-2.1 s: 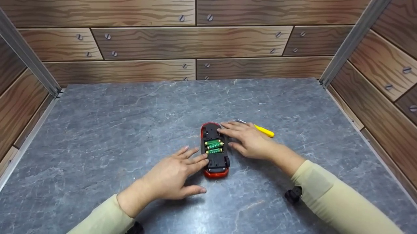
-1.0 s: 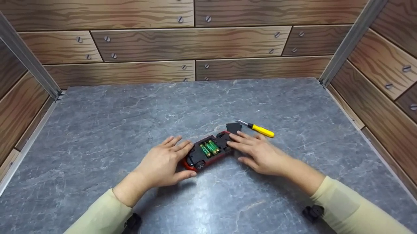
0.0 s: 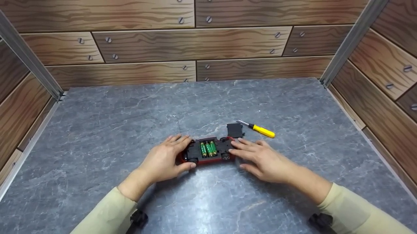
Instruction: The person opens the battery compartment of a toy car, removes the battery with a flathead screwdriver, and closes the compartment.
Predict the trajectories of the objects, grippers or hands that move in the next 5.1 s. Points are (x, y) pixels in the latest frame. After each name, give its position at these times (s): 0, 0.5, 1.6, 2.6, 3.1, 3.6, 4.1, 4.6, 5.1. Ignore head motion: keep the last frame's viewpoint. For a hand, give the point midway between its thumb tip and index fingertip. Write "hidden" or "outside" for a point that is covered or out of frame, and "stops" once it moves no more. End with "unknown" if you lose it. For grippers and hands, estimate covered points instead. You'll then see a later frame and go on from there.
green AA battery: (213, 148) (213, 148) (212, 148) (213, 149) (213, 149) (214, 142) (233, 133) (248, 138) (249, 143)
right hand: (240, 161) (228, 147) (219, 150) (219, 152) (218, 152) (220, 145) (238, 137) (253, 142) (253, 146)

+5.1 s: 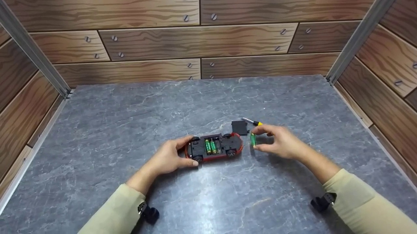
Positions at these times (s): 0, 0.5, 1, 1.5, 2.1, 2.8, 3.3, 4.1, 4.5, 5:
right hand: (258, 143) (258, 146) (257, 145) (257, 144) (257, 145) (256, 142) (247, 136) (228, 142) (222, 146) (220, 149)

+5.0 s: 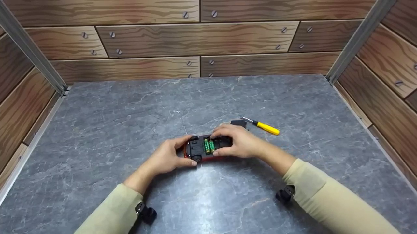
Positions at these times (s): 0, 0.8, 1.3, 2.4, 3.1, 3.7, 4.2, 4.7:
green AA battery: (212, 146) (212, 146) (212, 146) (215, 142) (250, 133) (261, 138) (260, 141) (258, 142)
right hand: (219, 148) (218, 150) (218, 150) (221, 146) (253, 135) (264, 141) (263, 144) (263, 144)

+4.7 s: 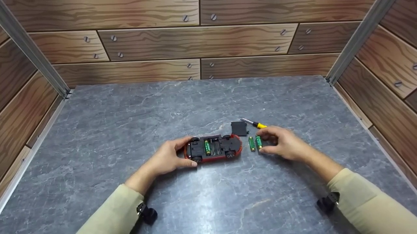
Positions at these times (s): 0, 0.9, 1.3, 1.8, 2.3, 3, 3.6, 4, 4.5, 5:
right hand: (263, 146) (261, 146) (261, 147) (261, 147) (261, 146) (255, 139) (228, 142) (218, 146) (214, 149) (213, 150)

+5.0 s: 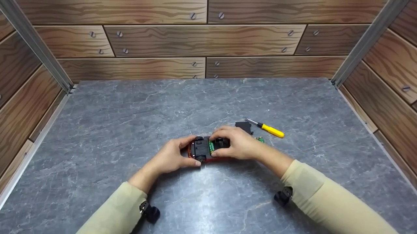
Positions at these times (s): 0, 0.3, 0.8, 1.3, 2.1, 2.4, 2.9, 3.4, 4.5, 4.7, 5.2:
green AA battery: (212, 147) (211, 147) (212, 147) (212, 147) (221, 138) (242, 133) (271, 138) (272, 143) (272, 144) stops
right hand: (217, 150) (216, 149) (217, 150) (216, 150) (225, 142) (245, 137) (271, 140) (272, 146) (271, 144) (268, 139) (252, 132)

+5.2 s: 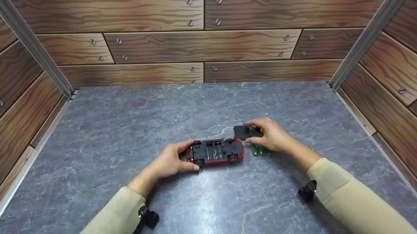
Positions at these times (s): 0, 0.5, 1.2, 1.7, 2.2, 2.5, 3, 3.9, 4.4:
black plastic battery cover: (242, 133) (241, 132) (242, 132) (242, 132) (242, 127) (241, 127) (233, 132) (215, 149) (215, 149)
right hand: (250, 135) (247, 134) (249, 134) (248, 134) (249, 130) (248, 130) (241, 135) (224, 150) (223, 150)

